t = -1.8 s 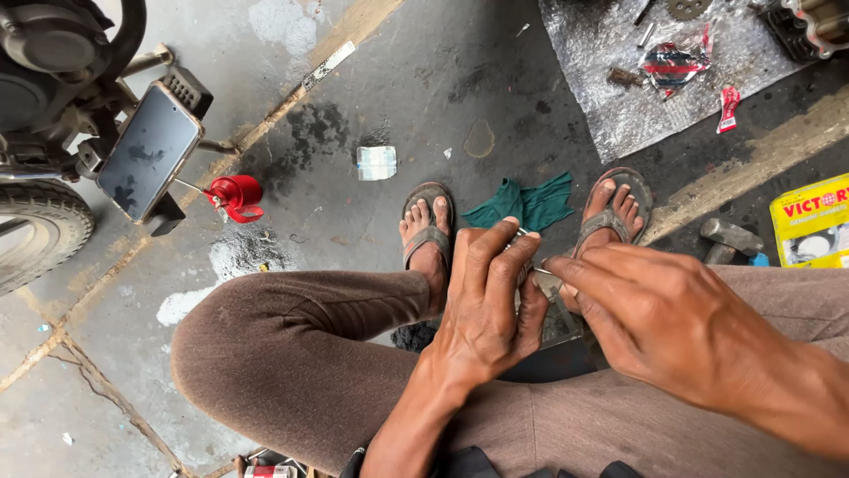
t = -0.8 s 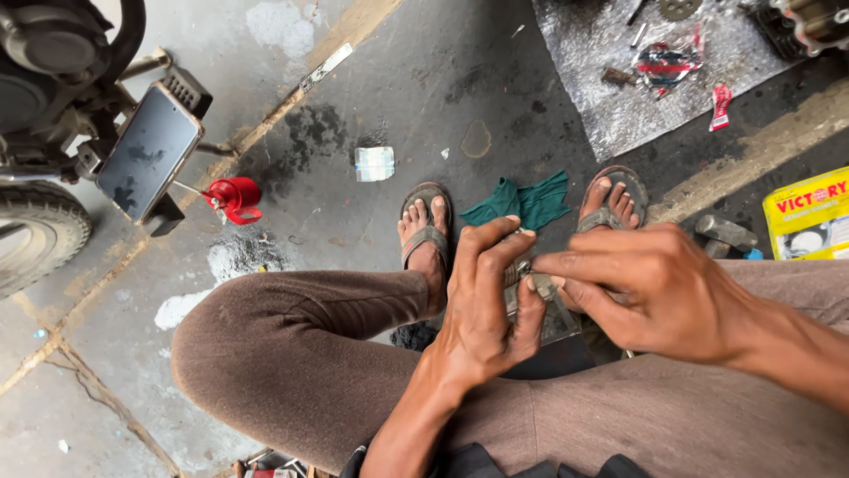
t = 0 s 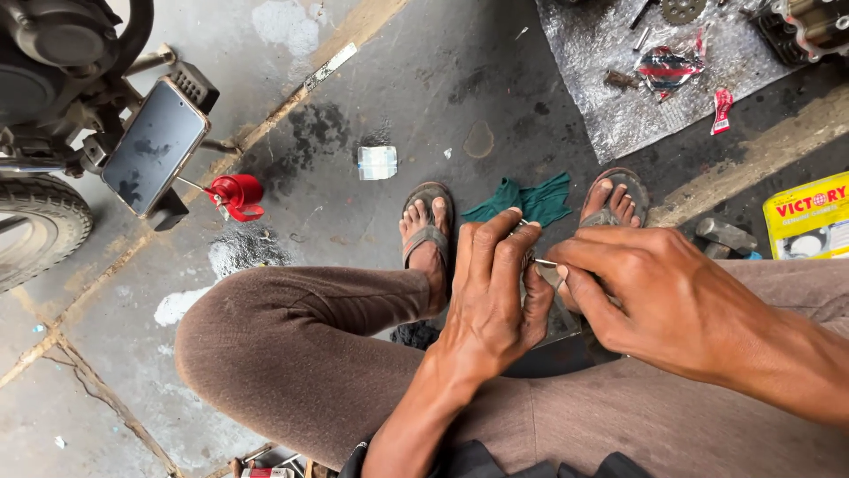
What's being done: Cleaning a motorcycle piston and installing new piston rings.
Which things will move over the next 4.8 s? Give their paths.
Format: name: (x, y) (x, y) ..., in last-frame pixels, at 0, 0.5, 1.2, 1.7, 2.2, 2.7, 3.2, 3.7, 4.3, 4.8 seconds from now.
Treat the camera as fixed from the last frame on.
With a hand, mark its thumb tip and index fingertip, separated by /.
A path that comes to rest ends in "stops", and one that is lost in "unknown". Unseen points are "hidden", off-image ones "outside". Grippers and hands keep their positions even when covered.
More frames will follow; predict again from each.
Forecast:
silver motorcycle piston: (523, 252) (518, 250) (511, 246) (525, 242) (525, 248) (537, 260) (540, 261) (525, 262) (526, 272) (532, 271)
small green-handled screwdriver: (564, 268) (584, 250) (613, 223) (597, 233) (590, 248) (599, 257) (599, 257) (593, 239) (558, 276) (560, 278)
left hand: (533, 264)/(531, 223) (535, 255)/(528, 213) (524, 263)/(521, 221) (541, 257)/(541, 210) (539, 264)/(542, 221) (549, 278)/(553, 232) (546, 279)/(556, 236) (544, 280)/(546, 235) (546, 285)/(547, 245) (549, 284)/(553, 240)
right hand: (563, 279)/(551, 257) (549, 275)/(546, 250) (564, 245)/(573, 239) (553, 251)/(531, 258) (554, 256)/(548, 269) (559, 280)/(547, 267) (559, 280)/(558, 276) (583, 250)/(543, 262) (569, 295)/(557, 267) (581, 295)/(556, 262)

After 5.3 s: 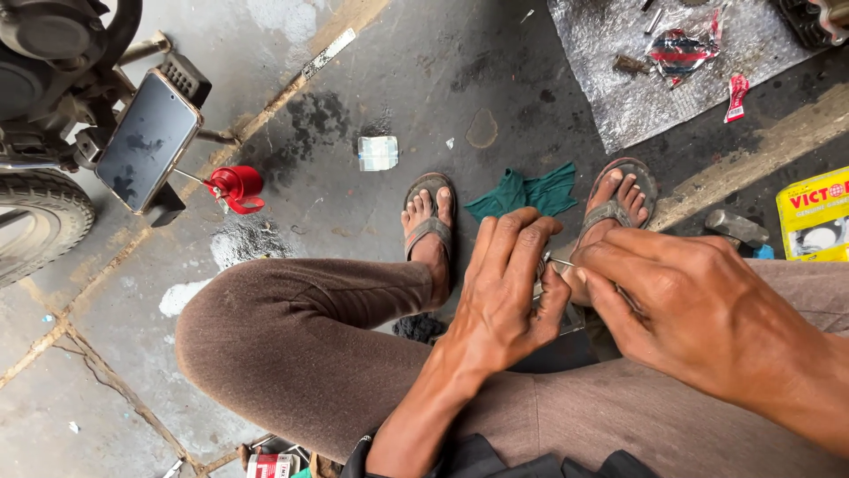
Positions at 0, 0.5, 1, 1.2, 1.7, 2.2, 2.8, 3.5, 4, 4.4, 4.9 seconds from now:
silver motorcycle piston: (543, 263) (536, 258) (527, 257) (526, 256) (529, 260) (482, 244) (483, 254) (493, 254) (492, 246) (487, 244) (468, 223)
small green-handled screwdriver: (573, 266) (598, 268) (625, 271) (623, 277) (656, 248) (570, 268) (551, 269) (532, 270) (526, 262) (516, 260) hidden
left hand: (550, 268)/(556, 221) (544, 264)/(542, 214) (546, 272)/(545, 230) (543, 271)/(547, 228) (539, 278)/(555, 233) (440, 222)/(494, 205) (446, 222)/(502, 223) (463, 222)/(508, 224) (468, 216)/(506, 226) (460, 217)/(496, 216) (455, 202)/(482, 199)
right hand: (592, 285)/(586, 261) (591, 312)/(574, 261) (605, 277)/(576, 248) (603, 290)/(565, 251) (616, 254)/(602, 245) (595, 291)/(575, 263) (564, 302)/(567, 269) (540, 288)/(547, 278) (531, 275)/(540, 264) (533, 279)/(525, 245) (495, 262)/(493, 210)

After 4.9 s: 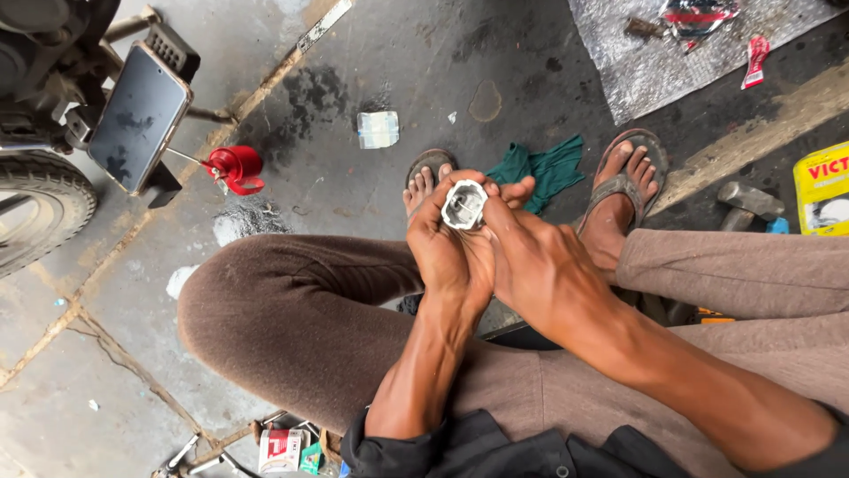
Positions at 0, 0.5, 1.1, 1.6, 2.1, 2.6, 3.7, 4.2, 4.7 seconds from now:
silver motorcycle piston: (464, 206) (462, 205) (464, 206) (464, 201) (495, 236) (504, 247) (514, 249) (516, 249) (524, 268)
small green-handled screwdriver: hidden hidden hidden (524, 228) (584, 219) (612, 226) (613, 240) (603, 251) (558, 273)
left hand: (451, 184)/(478, 179) (449, 182)/(474, 179) (451, 183)/(478, 184) (446, 180)/(476, 173) (538, 257)/(507, 187) (563, 270)/(518, 186) (557, 285)/(540, 211) (546, 279)/(545, 220) (499, 222)/(558, 254)
right hand: (493, 245)/(490, 191) (493, 232)/(486, 187) (486, 229)/(481, 200) (523, 229)/(526, 223) (585, 223)/(568, 214) (575, 227)/(561, 216) (581, 241)/(571, 229) (573, 262)/(563, 239) (560, 287)/(567, 270)

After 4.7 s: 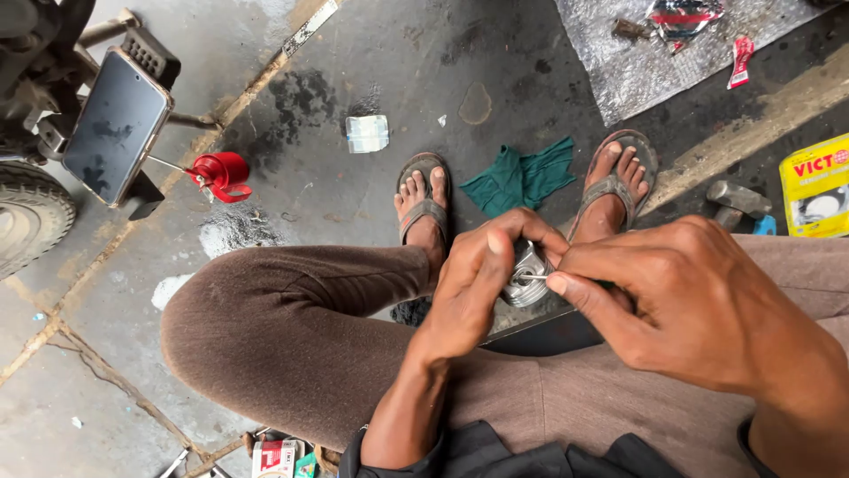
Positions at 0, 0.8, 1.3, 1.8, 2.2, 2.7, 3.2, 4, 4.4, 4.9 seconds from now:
silver motorcycle piston: (525, 275) (514, 273) (509, 271) (504, 269) (497, 269) (493, 269) (500, 292) (501, 306) (502, 285) (499, 289)
small green-handled screwdriver: (557, 279) (570, 287) (562, 281) (553, 282) (519, 273) (508, 270) (608, 275) (641, 272) (623, 282) (611, 279)
left hand: (501, 230)/(558, 260) (477, 215)/(545, 259) (473, 222)/(533, 257) (461, 225)/(522, 250) (449, 232)/(509, 247) (440, 231)/(503, 245) (458, 249)/(519, 261) (466, 258)/(529, 265) (455, 214)/(531, 277) (448, 210)/(530, 267)
right hand: (560, 293)/(566, 276) (543, 286)/(547, 273) (534, 278)/(535, 262) (525, 278)/(537, 270) (523, 276)/(530, 266) (519, 274)/(525, 274) (570, 278)/(569, 276) (596, 267)/(583, 259) (583, 274)/(576, 269) (570, 266)/(572, 260)

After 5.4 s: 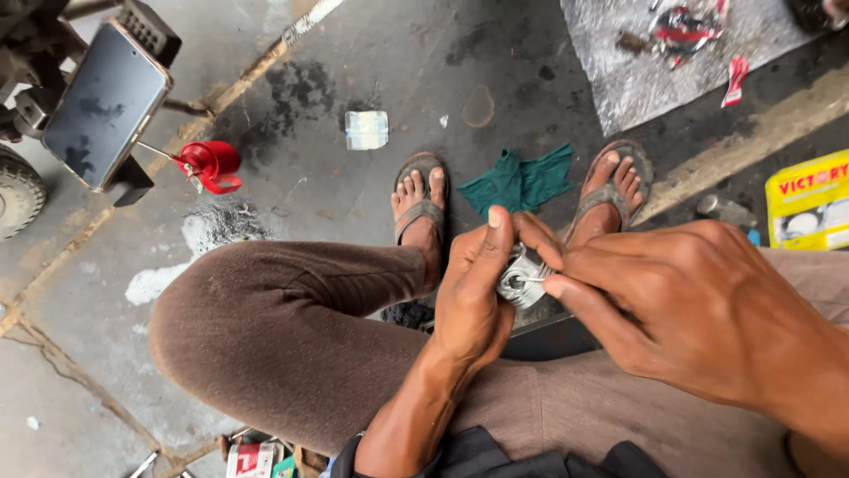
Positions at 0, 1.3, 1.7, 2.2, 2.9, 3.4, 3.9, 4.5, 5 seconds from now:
silver motorcycle piston: (524, 278) (504, 265) (488, 246) (469, 240) (459, 231) (470, 269) (489, 289) (494, 282) (497, 275)
small green-handled screwdriver: (550, 280) (527, 265) (537, 243) (516, 244) (490, 245) (573, 261) (669, 279) (540, 285) (527, 277)
left hand: (492, 210)/(549, 270) (461, 199)/(529, 248) (436, 195)/(505, 230) (413, 200)/(482, 218) (396, 206)/(461, 211) (395, 237)/(467, 235) (416, 222)/(502, 260) (415, 217)/(506, 253) (434, 226)/(519, 252)
right hand: (565, 294)/(582, 287) (531, 275)/(546, 283) (510, 250)/(524, 245) (491, 245)/(494, 238) (476, 240)/(486, 238) (694, 163)/(664, 186) (620, 264)/(616, 247) (552, 300)/(554, 276) (543, 288)/(548, 276)

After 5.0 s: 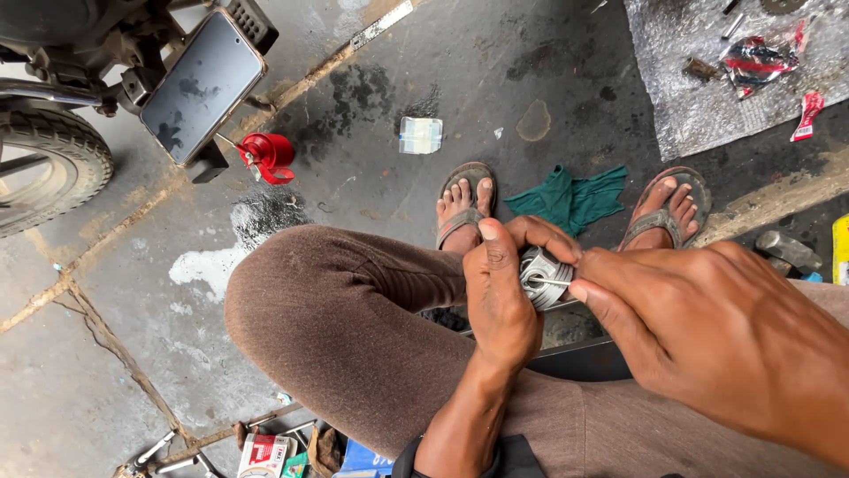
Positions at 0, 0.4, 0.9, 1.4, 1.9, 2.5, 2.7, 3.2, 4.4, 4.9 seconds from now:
silver motorcycle piston: (544, 279) (542, 271) (529, 255) (537, 266) (544, 278) (528, 249) (523, 246) (525, 231) (529, 284) (501, 326)
small green-handled screwdriver: (570, 284) (597, 279) (579, 277) (595, 278) (604, 284) (573, 261) (567, 260) (569, 256) (565, 208) (679, 228)
green cloth rag: (566, 198) (566, 198) (566, 198) (566, 198) (566, 198) (566, 198) (566, 198) (566, 198) (582, 193) (577, 268)
left hand: (486, 225)/(566, 258) (482, 242)/(550, 247) (475, 235)/(528, 233) (469, 217)/(547, 242) (478, 220)/(561, 254) (485, 210)/(535, 229) (476, 211)/(528, 225) (480, 207)/(530, 218) (451, 228)/(559, 280) (407, 296)/(515, 261)
right hand: (588, 297)/(592, 286) (556, 278)/(578, 263) (537, 265)/(558, 248) (574, 275)/(569, 266) (583, 290)/(582, 267) (546, 259)/(555, 249) (547, 255)/(556, 246) (545, 250)/(558, 241) (581, 213)/(563, 195) (617, 242)/(618, 219)

